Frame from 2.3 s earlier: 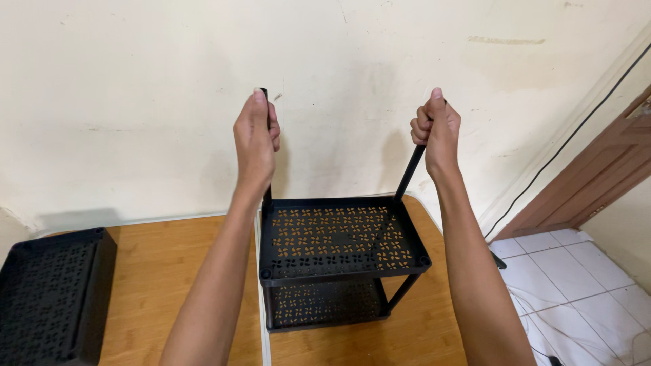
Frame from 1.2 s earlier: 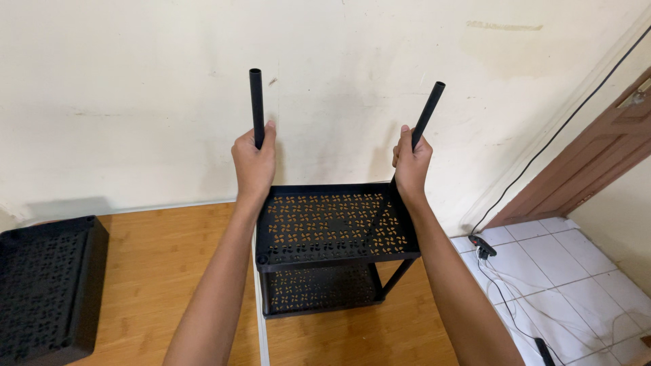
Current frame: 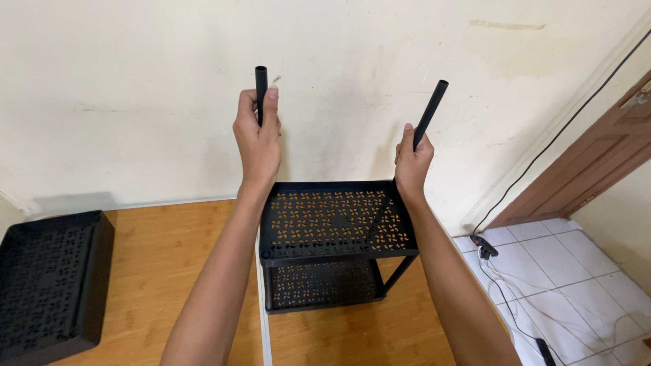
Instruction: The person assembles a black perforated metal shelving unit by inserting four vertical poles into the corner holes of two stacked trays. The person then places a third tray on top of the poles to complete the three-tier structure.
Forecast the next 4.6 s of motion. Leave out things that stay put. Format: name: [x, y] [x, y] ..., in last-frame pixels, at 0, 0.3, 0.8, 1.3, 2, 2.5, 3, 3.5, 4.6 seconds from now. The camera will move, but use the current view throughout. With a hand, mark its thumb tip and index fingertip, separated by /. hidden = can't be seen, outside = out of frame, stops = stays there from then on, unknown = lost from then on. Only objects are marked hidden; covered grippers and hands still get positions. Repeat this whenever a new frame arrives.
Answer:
black tube pole: [264, 129] [261, 129] [263, 129] [263, 128] [265, 115] stops
left hand: [272, 95]/[273, 114] [253, 80]/[269, 105] [248, 75]/[267, 107] [262, 112]/[270, 109] [343, 182]/[342, 157] [325, 180]/[322, 174] [323, 181]/[322, 175] [323, 182]/[322, 173] [351, 190]/[343, 182]
right hand: [408, 126]/[406, 148] [407, 126]/[405, 148] [406, 126]/[405, 149] [408, 126]/[405, 148] [410, 125]/[403, 138] [406, 128]/[404, 149] [404, 128]/[415, 151] [403, 129]/[415, 151] [417, 89]/[430, 115]

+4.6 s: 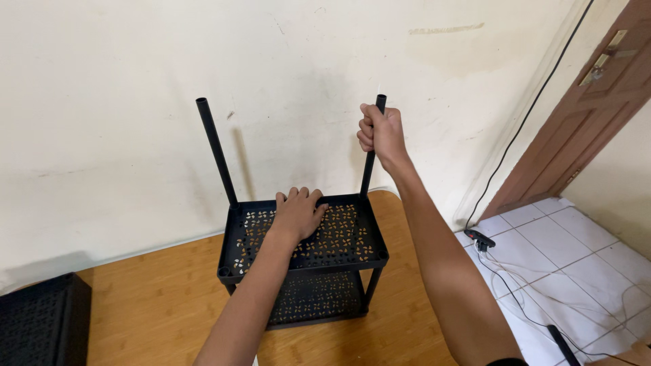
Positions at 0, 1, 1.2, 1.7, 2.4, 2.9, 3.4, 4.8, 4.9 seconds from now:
black tube pole: [372, 146] [374, 141] [373, 142] [376, 141] [373, 145] [362, 134] stops
left hand: [325, 207]/[317, 200] [317, 201]/[306, 193] [317, 202]/[305, 195] [316, 202]/[304, 193] [314, 202]/[302, 195] [315, 203]/[301, 193] [270, 188]/[266, 175] [234, 122]/[222, 152] [235, 125]/[216, 153]
right hand: [365, 104]/[380, 126] [358, 154]/[363, 175] [356, 155]/[368, 174] [358, 148]/[361, 163] [364, 95]/[385, 115] [334, 179]/[368, 138] [305, 237]/[322, 200] [297, 227]/[299, 192] [298, 226]/[298, 192]

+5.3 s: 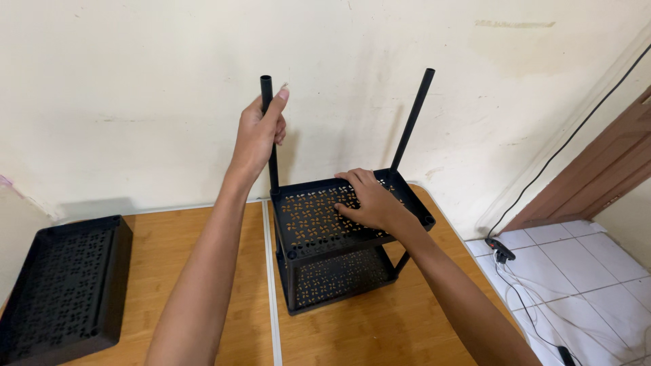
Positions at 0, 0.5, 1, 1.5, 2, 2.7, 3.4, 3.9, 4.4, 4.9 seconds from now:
left hand: [283, 90]/[273, 119] [269, 71]/[276, 115] [266, 69]/[264, 106] [260, 64]/[268, 104] [272, 107]/[276, 119] [285, 131]/[278, 160] [275, 108]/[279, 138] [264, 69]/[273, 112] [266, 70]/[258, 105] [281, 122]/[283, 149]

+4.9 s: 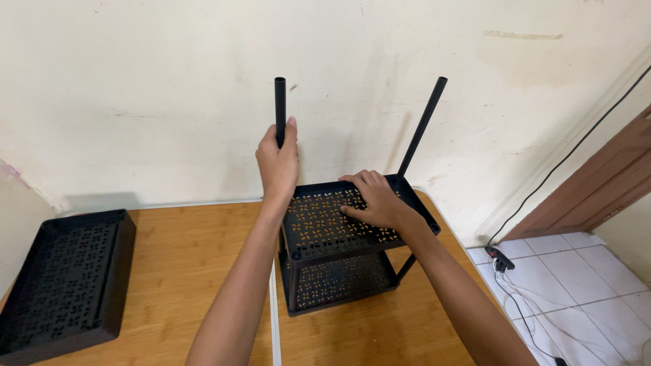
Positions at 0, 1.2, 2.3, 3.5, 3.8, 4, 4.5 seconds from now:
black tube pole: [281, 136] [282, 133] [281, 136] [280, 134] [283, 132] [284, 124] [284, 124]
left hand: [291, 119]/[292, 145] [300, 111]/[286, 140] [298, 104]/[288, 135] [300, 149]/[285, 171] [295, 145]/[275, 149] [315, 175]/[303, 166] [335, 186]/[322, 172]
right hand: [342, 211]/[341, 180] [343, 209]/[342, 180] [342, 209]/[342, 180] [342, 211]/[343, 182] [339, 210]/[347, 169] [340, 207]/[352, 166] [392, 165]/[388, 166]

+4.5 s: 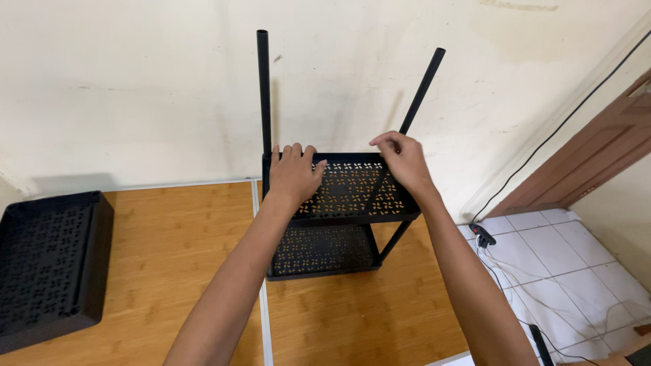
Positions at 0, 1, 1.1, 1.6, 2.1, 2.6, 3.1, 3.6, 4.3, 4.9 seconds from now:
black tube pole: [416, 104] [427, 116] [425, 115] [428, 114] [427, 113] [424, 112] [423, 108] [416, 111] stops
left hand: [323, 164]/[309, 151] [326, 161]/[311, 162] [325, 161]/[311, 162] [326, 158]/[309, 160] [328, 160]/[318, 154] [342, 180]/[343, 153] [292, 97]/[264, 70] [276, 69]/[266, 99] [277, 87]/[273, 116] [278, 92]/[269, 120]
right hand: [380, 142]/[375, 143] [399, 124]/[416, 147] [404, 113]/[407, 134] [422, 82]/[435, 106] [409, 114]/[403, 126] [400, 117]/[412, 140] [410, 104]/[406, 114] [406, 98]/[414, 119] stops

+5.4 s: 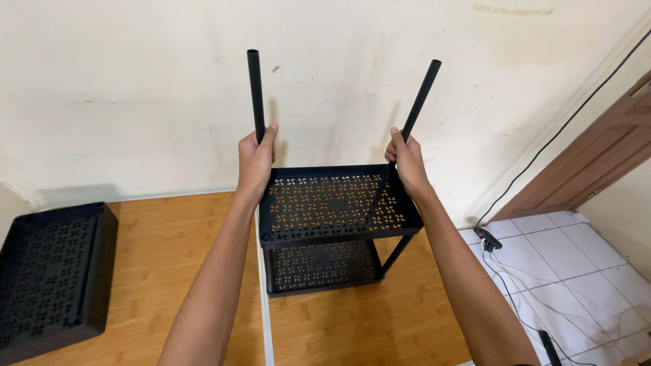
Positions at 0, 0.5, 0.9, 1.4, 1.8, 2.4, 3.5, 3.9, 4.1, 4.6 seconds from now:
black tube pole: [259, 113] [259, 119] [260, 117] [254, 118] [255, 125] [257, 122] [257, 118] [262, 116] [255, 117] [227, 116]
black two-tier perforated rack: [334, 226] [334, 233] [334, 231] [333, 236] [334, 239] [334, 235] [334, 232] [338, 228] [331, 225] [331, 225]
left hand: [275, 125]/[268, 152] [278, 136]/[261, 157] [276, 128]/[269, 151] [258, 40]/[261, 72] [269, 53]/[260, 85] [273, 114]/[268, 143] [278, 138]/[266, 160] [280, 136]/[277, 155] [273, 146]/[267, 145] [88, 201]/[81, 194]
right hand: [394, 127]/[397, 147] [393, 134]/[405, 151] [392, 131]/[399, 150] [422, 59]/[421, 83] [418, 65]/[431, 91] [401, 121]/[400, 141] [397, 132]/[402, 152] [397, 129]/[422, 125] [370, 132]/[394, 123] [118, 193]/[96, 174]

